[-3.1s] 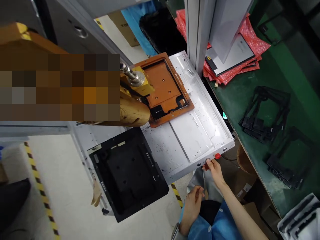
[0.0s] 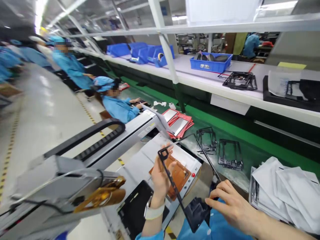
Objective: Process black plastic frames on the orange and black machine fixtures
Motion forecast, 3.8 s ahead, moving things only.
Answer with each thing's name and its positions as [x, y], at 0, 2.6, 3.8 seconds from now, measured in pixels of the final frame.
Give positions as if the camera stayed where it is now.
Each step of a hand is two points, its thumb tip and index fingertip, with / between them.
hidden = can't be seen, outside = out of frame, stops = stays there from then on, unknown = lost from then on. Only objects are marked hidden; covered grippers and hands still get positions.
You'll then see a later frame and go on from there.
black plastic frame: [190, 179] [221, 176] hidden
right hand: [218, 202]/[205, 204] [212, 168]/[211, 172] outside

